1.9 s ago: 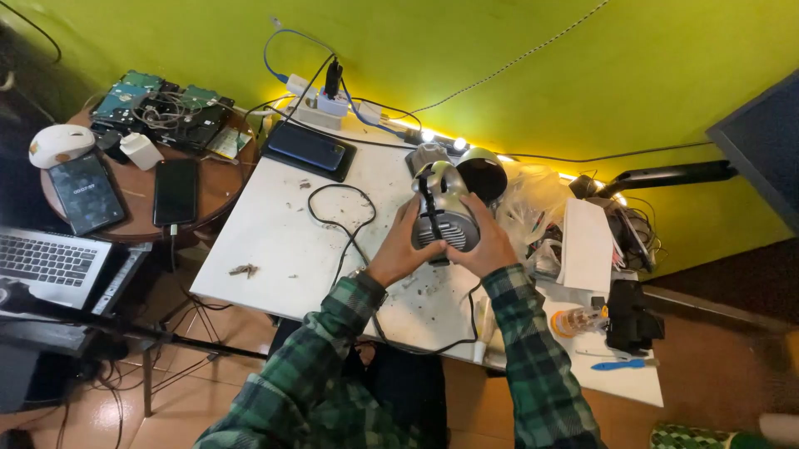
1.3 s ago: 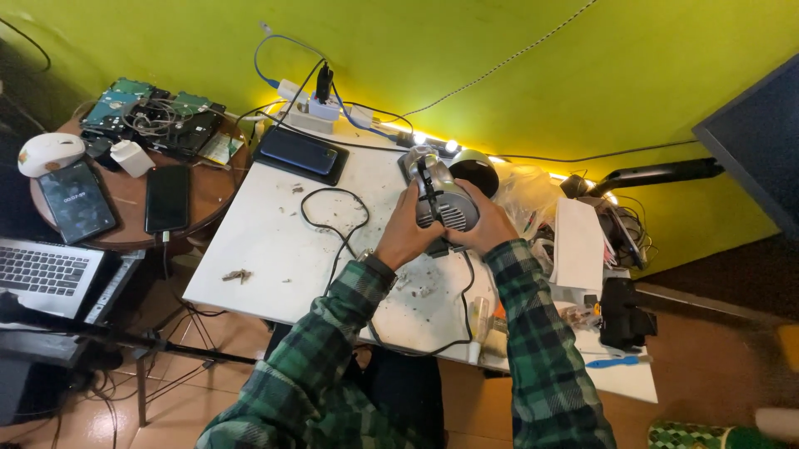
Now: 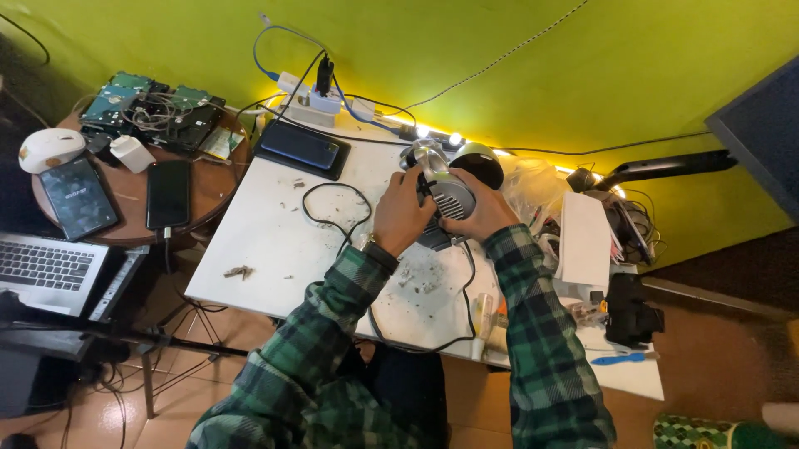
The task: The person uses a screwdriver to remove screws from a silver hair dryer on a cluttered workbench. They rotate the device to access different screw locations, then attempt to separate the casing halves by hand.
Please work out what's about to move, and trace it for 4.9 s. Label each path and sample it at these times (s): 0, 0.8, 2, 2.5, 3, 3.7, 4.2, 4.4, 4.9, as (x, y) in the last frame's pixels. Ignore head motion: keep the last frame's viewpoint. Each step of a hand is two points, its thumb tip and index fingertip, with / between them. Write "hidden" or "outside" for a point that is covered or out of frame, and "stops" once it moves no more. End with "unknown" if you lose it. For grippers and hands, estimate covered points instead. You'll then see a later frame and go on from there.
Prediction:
silver hair dryer: (443, 193) (429, 199) (408, 210) (421, 203) (409, 206) (405, 211) (412, 210) (417, 212) (424, 209)
left hand: (426, 196)/(419, 169) (412, 190)/(404, 176) (387, 211)/(384, 208) (408, 206)/(385, 179) (413, 216)/(375, 200) (380, 228)/(375, 221) (384, 227)/(379, 211) (388, 225)/(385, 211) (388, 229)/(393, 215)
right hand: (437, 226)/(451, 171) (431, 229)/(439, 174) (414, 241)/(408, 187) (426, 228)/(433, 175) (416, 230)/(420, 180) (415, 248)/(415, 200) (417, 252)/(424, 208) (418, 252)/(433, 211) (410, 238)/(405, 233)

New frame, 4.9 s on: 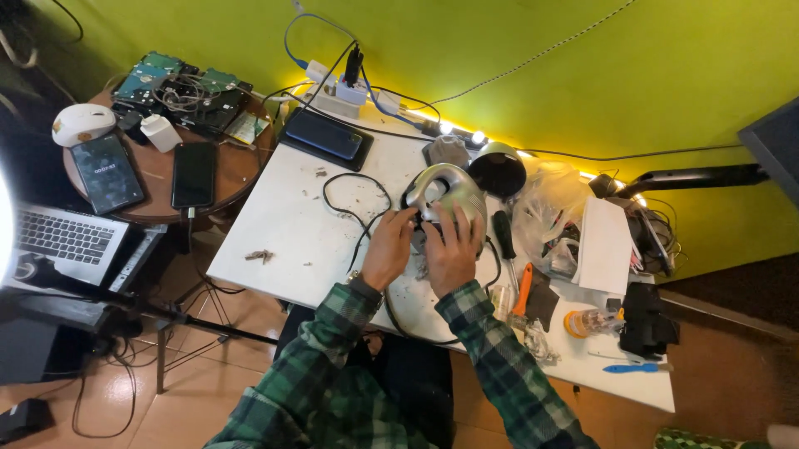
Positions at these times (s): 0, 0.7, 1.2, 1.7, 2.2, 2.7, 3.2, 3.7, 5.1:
silver hair dryer: (446, 203) (454, 207) (453, 206) (440, 202) (439, 203) (438, 202) (444, 213) (433, 223) (456, 217)
left hand: (409, 221)/(414, 208) (405, 228)/(439, 211) (416, 231)/(430, 221) (409, 209)/(387, 186) (440, 238)/(408, 197) (443, 234)/(410, 205) (409, 247)/(422, 213) (387, 205)/(392, 186) (434, 254)/(422, 221)
right hand: (430, 231)/(426, 226) (424, 252)/(432, 235) (427, 254)/(433, 238) (435, 247)/(455, 209) (436, 245)/(450, 196) (441, 247)/(455, 197) (445, 200)/(475, 196) (427, 227)/(458, 191) (453, 196)/(490, 182)

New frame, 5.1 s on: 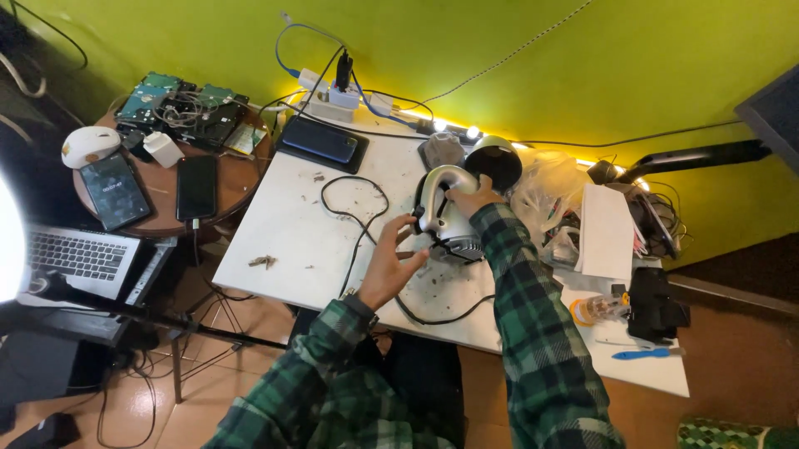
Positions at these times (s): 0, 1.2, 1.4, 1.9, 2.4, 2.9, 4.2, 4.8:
left hand: (427, 251)/(415, 219) (429, 215)/(423, 178) (433, 217)/(422, 178) (425, 223)/(423, 193) (427, 216)/(425, 195) (426, 214)/(425, 192) (428, 214)/(428, 196) (429, 208)/(428, 195)
right hand: (446, 192)/(483, 176) (435, 200)/(438, 198) (435, 199)/(438, 201) (439, 192)/(440, 192) (441, 195)/(440, 191) (445, 196)/(442, 187) (439, 203)/(450, 190) (446, 208)/(462, 185)

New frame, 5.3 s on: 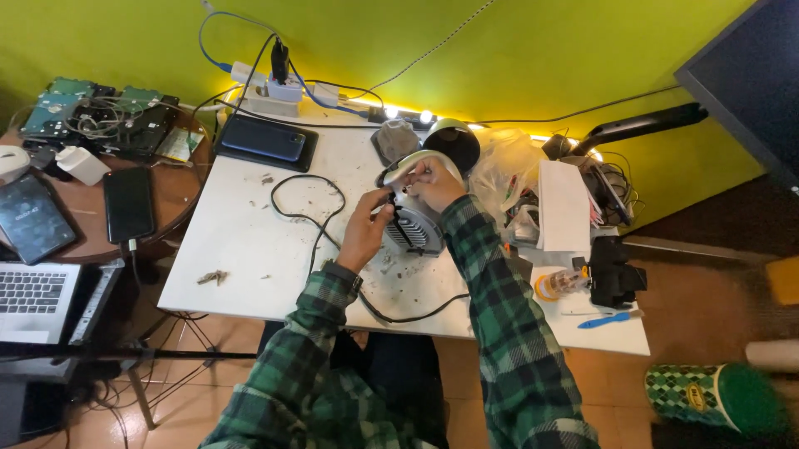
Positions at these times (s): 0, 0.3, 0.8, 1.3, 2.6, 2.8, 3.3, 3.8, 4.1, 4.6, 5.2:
left hand: (390, 204)/(390, 190) (388, 202)/(387, 189) (385, 206)/(383, 189) (386, 204)/(387, 186) (388, 199)/(392, 186) (394, 199)/(396, 188) (397, 196)/(397, 182) (393, 198)/(391, 186) (388, 201)/(387, 188) (388, 200)/(386, 185) (388, 200)/(380, 177)
right hand: (416, 194)/(423, 173) (407, 187)/(415, 169) (400, 194)/(408, 177) (397, 188)/(406, 172) (407, 184)/(418, 163) (410, 184)/(422, 164) (410, 182)/(426, 168) (409, 192)/(416, 173) (407, 191)/(414, 173) (406, 188)/(414, 174) (402, 189)/(412, 179)

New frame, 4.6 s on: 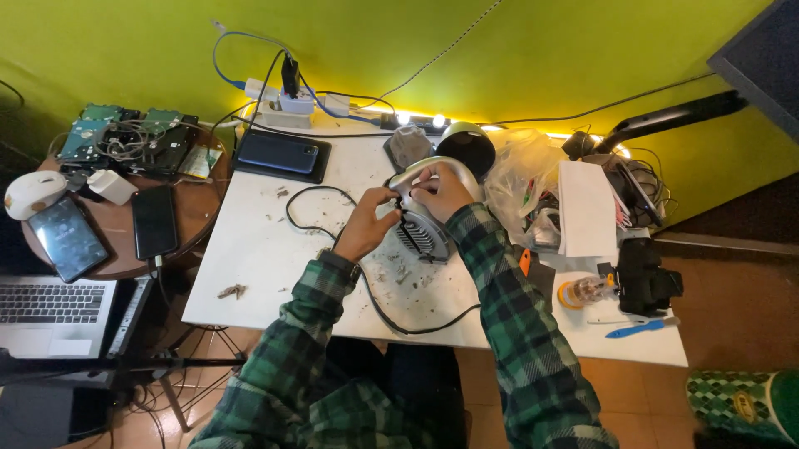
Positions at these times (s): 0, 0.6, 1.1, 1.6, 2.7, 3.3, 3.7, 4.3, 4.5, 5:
left hand: (399, 210)/(396, 194) (399, 210)/(389, 187) (399, 212)/(379, 175) (403, 211)/(391, 169) (404, 219)/(392, 179) (404, 219)/(390, 180) (403, 220)/(391, 181) (403, 219)/(389, 180) (403, 219)/(392, 181) (405, 221)/(396, 181)
right hand: (416, 197)/(425, 182) (413, 198)/(422, 187) (414, 204)/(420, 184) (413, 200)/(422, 167) (403, 177)/(411, 176) (398, 185)/(402, 177) (410, 172)/(414, 175) (405, 215)/(407, 177) (402, 200)/(409, 180) (403, 200)/(417, 188)

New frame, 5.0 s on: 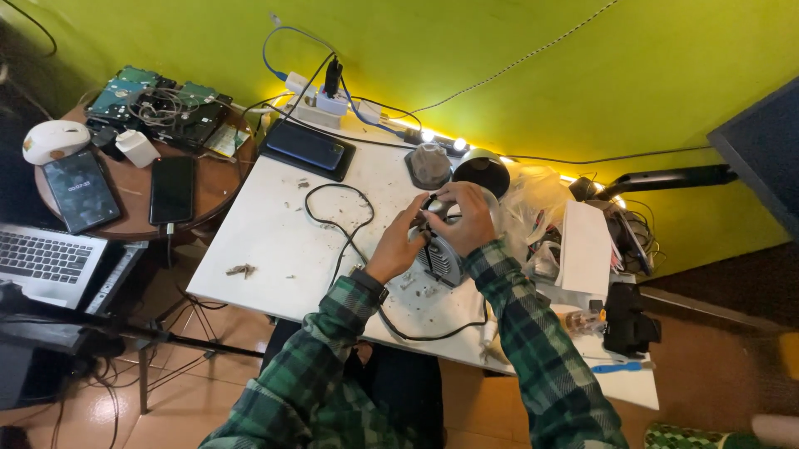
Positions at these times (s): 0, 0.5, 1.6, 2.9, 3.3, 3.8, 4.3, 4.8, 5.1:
silver hair dryer: (452, 234) (453, 231) (435, 211) (450, 226) (447, 225) (444, 228) (445, 231) (451, 230) (448, 238)
left hand: (426, 230)/(423, 192) (424, 236)/(418, 198) (414, 242)/(433, 212) (462, 263)/(454, 241) (448, 268)/(468, 260) (445, 262)/(452, 250) (432, 268)/(448, 247) (449, 263)/(468, 250) (440, 280)/(475, 257)
right hand: (426, 211)/(442, 202) (421, 228)/(461, 195) (435, 239)/(466, 204) (469, 269)/(473, 250) (484, 261)/(493, 247) (458, 265)/(473, 248) (475, 270)/(487, 260) (529, 278)/(531, 271) (544, 259)/(548, 246)

